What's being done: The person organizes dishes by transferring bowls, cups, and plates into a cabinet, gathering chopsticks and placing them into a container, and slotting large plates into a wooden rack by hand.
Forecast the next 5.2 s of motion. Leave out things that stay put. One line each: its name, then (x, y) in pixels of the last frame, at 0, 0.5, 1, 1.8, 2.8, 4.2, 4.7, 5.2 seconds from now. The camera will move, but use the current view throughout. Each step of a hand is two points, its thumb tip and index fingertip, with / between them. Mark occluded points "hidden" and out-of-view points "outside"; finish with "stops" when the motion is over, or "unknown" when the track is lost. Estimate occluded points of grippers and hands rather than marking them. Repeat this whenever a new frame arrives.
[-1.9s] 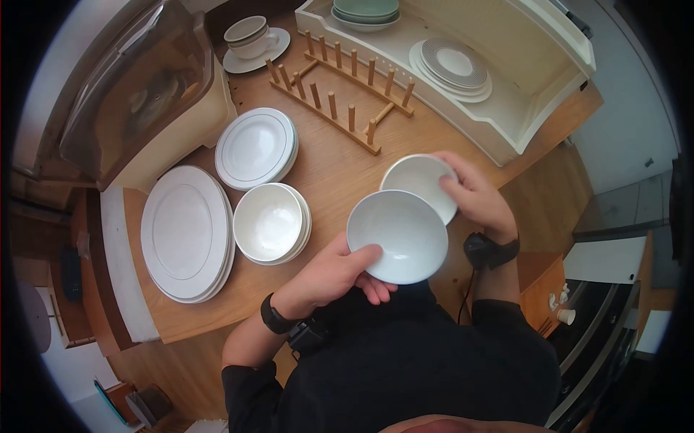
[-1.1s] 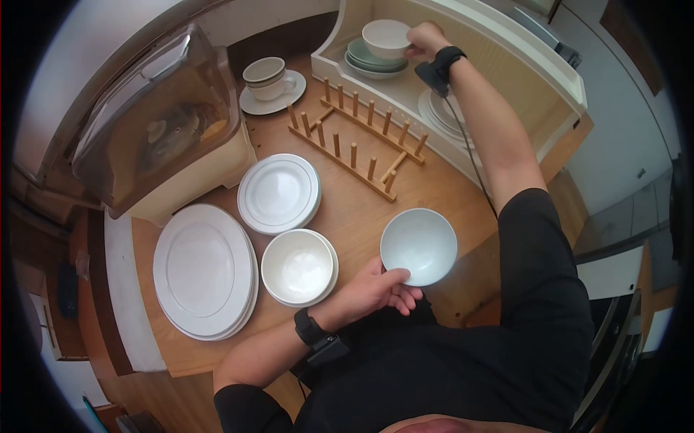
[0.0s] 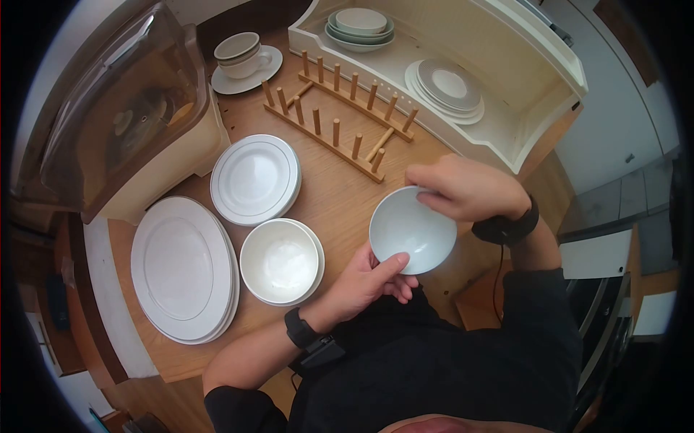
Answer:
pale blue bowl: (412, 231) (375, 4) (364, 20) hidden hidden (360, 25) stops
cream bowl: (280, 261) (280, 261) (280, 261) (280, 261) (308, 256) (367, 3) (360, 12) (358, 14)
right hand: (423, 198)/(417, 184) (392, 8)/(395, 16) (382, 14)/(382, 20) outside/(381, 10) (367, 237)/(370, 236) (387, 1)/(385, 7) (382, 13)/(381, 17) (397, 68)/(409, 86)

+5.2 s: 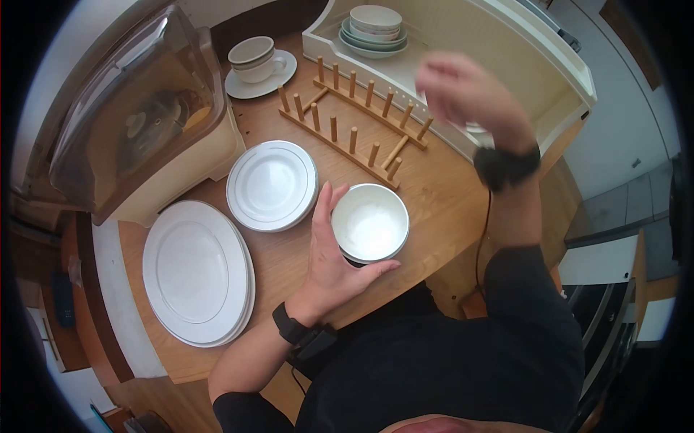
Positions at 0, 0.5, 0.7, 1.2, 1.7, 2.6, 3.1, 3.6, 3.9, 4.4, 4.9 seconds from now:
deep cream bowl: (370, 222) (368, 231) (369, 243) (376, 235) (377, 233) (377, 229) (375, 230) (388, 10) (381, 1) (376, 12) (376, 12)
flared white bowl: (369, 227) (369, 231) (386, 225) (429, 31) (377, 7) (376, 15) (375, 16) (375, 16) (375, 16) hidden hidden
left hand: (393, 267)/(324, 183) (392, 260)/(326, 189) (397, 274)/(319, 202) (394, 265)/(342, 190) (394, 268)/(356, 193) (394, 264)/(354, 191) (398, 264)/(331, 187) (385, 251)/(369, 209) (382, 248)/(369, 209) stops
right hand: (415, 79)/(426, 97) (400, 198)/(380, 216) (400, 218)/(391, 209) (452, 39)/(452, 46) (397, 10)/(396, 13) (405, 8)/(408, 14) (397, 206)/(401, 201) (416, 18)/(416, 23) (403, 1)/(403, 8) (396, 9)/(398, 12) outside

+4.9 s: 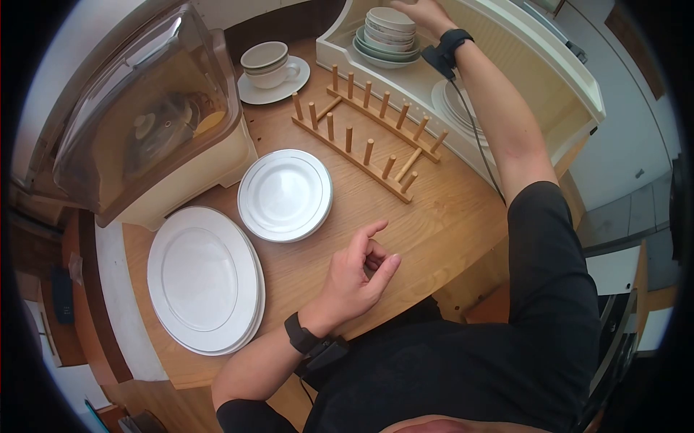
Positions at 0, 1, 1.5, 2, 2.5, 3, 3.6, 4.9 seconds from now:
small silver-rimmed plate: (284, 194) (284, 194) (284, 194) (284, 192) (306, 207) (330, 194) (328, 186) (340, 144)
teal saucer: hidden hidden hidden hidden hidden (305, 217) (306, 218) (315, 170)
left hand: (394, 259)/(384, 222) (395, 260)/(386, 223) (394, 261)/(390, 239) (264, 198)/(248, 201) (272, 213)/(257, 230) (263, 213)/(257, 222) (265, 218)/(266, 222) (258, 218)/(262, 224)
right hand: (394, 5)/(409, 4) (368, 24)/(378, 8) (322, 107)/(327, 98) (313, 187)/(315, 187) (339, 174)/(336, 183) (351, 169)/(361, 159) (351, 165)/(354, 160) (372, 130)/(366, 130)

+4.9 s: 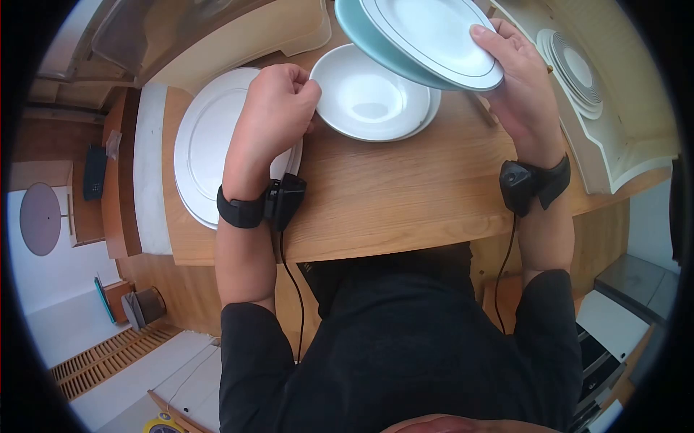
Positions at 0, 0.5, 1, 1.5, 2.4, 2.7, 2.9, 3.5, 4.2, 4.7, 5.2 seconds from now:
small silver-rimmed plate: (432, 32) (396, 56) (426, 57) (609, 61) (414, 60) (396, 79) (390, 74) (382, 84) (393, 91) (429, 117) (590, 41)
teal saucer: (396, 45) (374, 72) (354, 52) (359, 51) (387, 68) (393, 68) (405, 60) (580, 47) (582, 66) (587, 76) (587, 76)
shallow white dish: (370, 93) (377, 92) (385, 90) (394, 88) stops
left hand: (314, 85)/(317, 95) (314, 45)/(343, 48) (340, 48)/(355, 45) (324, 46)/(341, 44) (335, 44)/(382, 50) (381, 84)/(386, 56) (368, 87)/(383, 57) (332, 78)/(357, 59) (349, 89)/(358, 56) (387, 113)/(389, 74) (478, 236)/(498, 190)
right hand: (475, 20)/(467, 22) (449, 34)/(439, 31) (470, 39)/(467, 46) (633, 84)/(625, 85) (468, 40)/(463, 56) (458, 33)/(468, 63) (483, 32)/(458, 49) (612, 69)/(604, 71) (601, 88)/(602, 97) (560, 93)/(547, 87) (621, 71)/(608, 70)

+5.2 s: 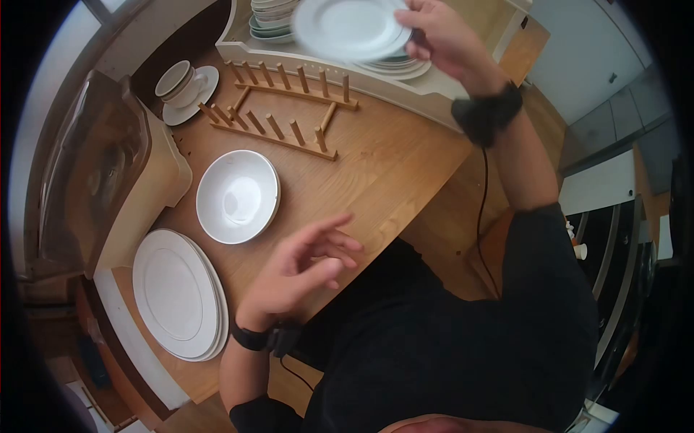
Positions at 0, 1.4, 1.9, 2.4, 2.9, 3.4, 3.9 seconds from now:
small silver-rimmed plate: (351, 24) (377, 42) (375, 41) (385, 37) stops
shallow white dish: (236, 196) (236, 196) (236, 196) (236, 196) (242, 196) (273, 223) (300, 199)
left hand: (336, 261)/(345, 213) (359, 263)/(364, 237) (355, 259)/(360, 235) (211, 202)/(209, 195) (194, 209)/(199, 219) (218, 218)/(231, 227) (228, 227)/(237, 235)
right hand: (393, 17)/(389, 27) (336, 45)/(334, 31) (343, 45)/(343, 29) (286, 192)/(293, 193) (273, 189)/(279, 182) (312, 193)/(304, 196) (337, 155)/(333, 150)

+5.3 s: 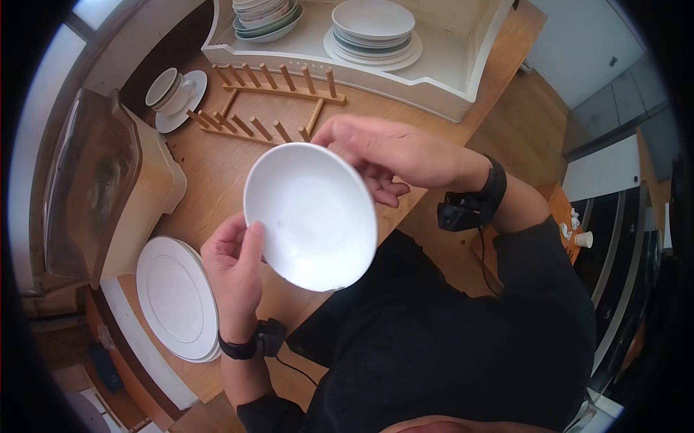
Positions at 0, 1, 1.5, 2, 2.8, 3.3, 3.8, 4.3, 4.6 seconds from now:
shallow white dish: (310, 216) (373, 13) stops
large silver-rimmed plate: (178, 298) (178, 298) (178, 298) (178, 298) (178, 298) (181, 295) (161, 331) (63, 197) (148, 75)
left hand: (256, 224)/(262, 214) (300, 219)/(310, 225) (301, 219)/(311, 226) (301, 219)/(311, 226) (258, 327)/(257, 313) (161, 328)/(166, 333) (136, 358)/(134, 348) unknown
right hand: (337, 157)/(319, 165) outside/(415, 15) (408, 16)/(413, 22) (407, 16)/(413, 24) (245, 239)/(252, 233) (248, 230)/(255, 225) (251, 228)/(256, 223) stops

